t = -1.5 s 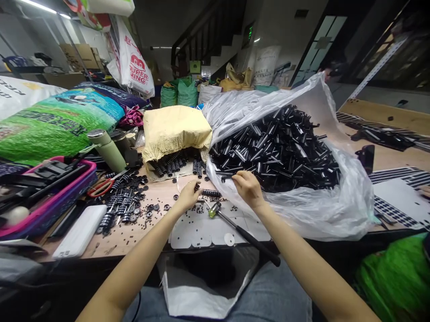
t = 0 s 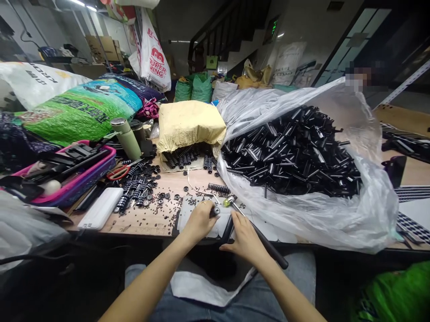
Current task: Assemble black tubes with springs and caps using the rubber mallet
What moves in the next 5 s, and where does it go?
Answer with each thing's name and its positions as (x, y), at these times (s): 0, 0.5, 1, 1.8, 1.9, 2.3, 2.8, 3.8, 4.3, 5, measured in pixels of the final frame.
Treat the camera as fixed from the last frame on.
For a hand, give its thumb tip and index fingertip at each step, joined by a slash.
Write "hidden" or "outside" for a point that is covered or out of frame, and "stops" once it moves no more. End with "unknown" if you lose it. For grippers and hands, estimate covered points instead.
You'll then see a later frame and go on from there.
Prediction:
rubber mallet with yellow-green head: (257, 233) (257, 233) (257, 233) (248, 224) (253, 225) (246, 236) (234, 221) stops
black ribbed spring: (212, 212) (209, 216) (211, 225) hidden hidden hidden hidden hidden hidden hidden
black plastic tube: (227, 230) (224, 226) (214, 223) (213, 216) (214, 216) (213, 216) (206, 221) hidden hidden hidden
black ribbed spring: hidden hidden hidden hidden hidden hidden hidden (122, 166) (166, 209) (165, 212)
left hand: (214, 216)/(215, 212) (211, 199)/(215, 197) (217, 204)/(219, 210) (211, 222)/(219, 213) (210, 221)/(217, 212) (214, 222)/(218, 211) (229, 226)/(227, 214) (133, 171)/(134, 168) (171, 205)/(176, 200) (170, 209)/(173, 203)
right hand: (223, 247)/(229, 211) (218, 248)/(228, 205) (215, 242)/(217, 203) (238, 224)/(244, 216) (251, 224)/(256, 225) (245, 235)/(247, 248) (235, 223)/(237, 232) (180, 197)/(179, 197) (178, 199)/(181, 198) (177, 202)/(174, 194)

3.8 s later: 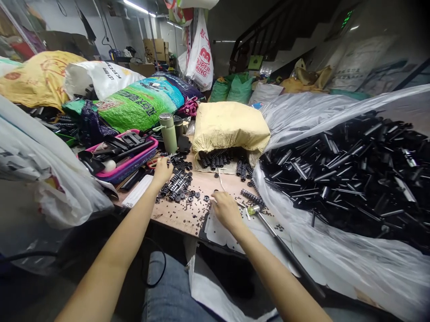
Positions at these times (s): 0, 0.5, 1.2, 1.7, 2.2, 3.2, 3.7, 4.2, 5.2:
black ribbed spring: (163, 158) (198, 210) (198, 212) (205, 209) (206, 208) (220, 210) (222, 212) (221, 212) (226, 212)
left hand: (172, 164)/(173, 162) (206, 208)/(210, 204) (203, 211)/(205, 205) (209, 209)/(211, 200) (213, 208)/(214, 201) (226, 211)/(227, 201) (225, 212)/(225, 199) (225, 211)/(227, 203) (230, 215)/(230, 203)
right hand: (213, 201)/(211, 200) (211, 203)/(213, 202) (210, 206)/(207, 196) (210, 205)/(210, 200) (229, 195)/(225, 188) (229, 207)/(225, 203) (231, 223)/(225, 220) (255, 189)/(251, 193) (233, 208)/(233, 204)

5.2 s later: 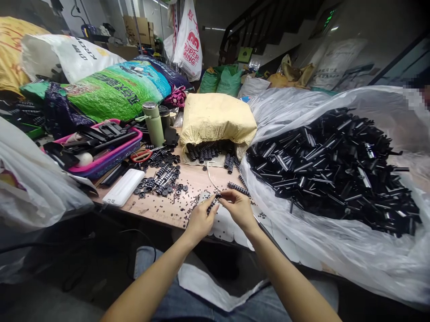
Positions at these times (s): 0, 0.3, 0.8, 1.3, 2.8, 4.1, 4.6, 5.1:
black ribbed spring: (213, 203) (205, 202) (192, 198) (215, 204) (226, 204) hidden hidden hidden
black plastic tube: hidden hidden hidden hidden (238, 215) (232, 222) (185, 197) (240, 222)
left hand: (217, 206)/(218, 194) (210, 201)/(210, 190) (198, 196)/(198, 192) (219, 205)/(220, 194) (242, 207)/(234, 209) (234, 223)/(236, 208) (189, 200)/(186, 187) (234, 225)/(246, 218)
right hand: (220, 199)/(220, 195) (215, 200)/(209, 197) (206, 174)/(203, 176) (222, 197)/(219, 199) (231, 234)/(242, 195) (228, 233)/(234, 206) (217, 213)/(218, 219) unknown

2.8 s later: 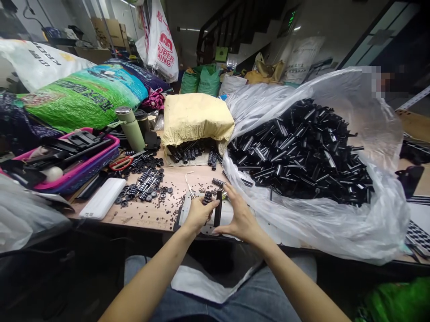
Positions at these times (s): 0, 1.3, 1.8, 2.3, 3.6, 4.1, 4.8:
rubber mallet with yellow-green head: (254, 230) (254, 230) (254, 230) (254, 230) (259, 232) (230, 238) (255, 236)
black plastic tube: (218, 208) (216, 215) (166, 199) (223, 214) (216, 210) (208, 216) (222, 204)
left hand: (221, 200)/(216, 203) (218, 217)/(218, 202) (170, 201)/(166, 188) (218, 218)/(229, 209) (219, 221)/(223, 208) (232, 236)/(227, 210) (227, 205)/(229, 203)
right hand: (213, 227)/(221, 188) (213, 227)/(216, 200) (201, 209)/(203, 215) unknown

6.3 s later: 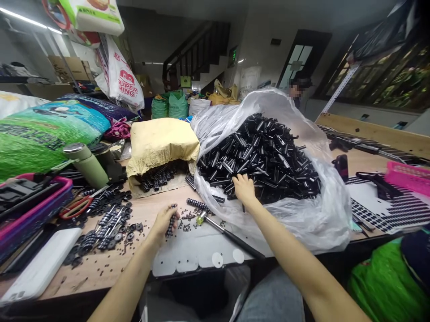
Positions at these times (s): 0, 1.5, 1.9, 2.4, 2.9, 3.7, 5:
rubber mallet with yellow-green head: (230, 235) (230, 235) (230, 235) (229, 235) (230, 237) (230, 237) (213, 272)
black ribbed spring: (171, 221) (192, 259) (193, 261) (195, 248) (197, 239) (203, 249) hidden
black plastic tube: hidden (200, 257) (198, 253) (198, 247) (196, 236) (201, 248) (189, 252)
left hand: (178, 207)/(178, 206) (199, 228)/(203, 232) (199, 229)/(206, 235) (193, 248)/(203, 237) (192, 240)/(192, 225) (197, 253)/(202, 240) (216, 266)/(206, 234)
right hand: (236, 178)/(233, 176) (194, 296)/(204, 225) (195, 278)/(202, 228) (223, 236)/(227, 230) (204, 248)/(204, 238) (214, 251)/(215, 241) (209, 284)/(211, 288)

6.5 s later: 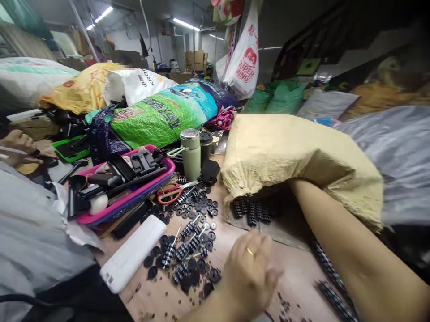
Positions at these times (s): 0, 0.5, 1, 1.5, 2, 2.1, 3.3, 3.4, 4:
bunch of black ribbed springs: (259, 208) (268, 229) (281, 257) outside outside stops
left hand: (280, 273)/(273, 239) (284, 286)/(263, 234) (291, 304)/(257, 232) outside/(250, 263) unknown

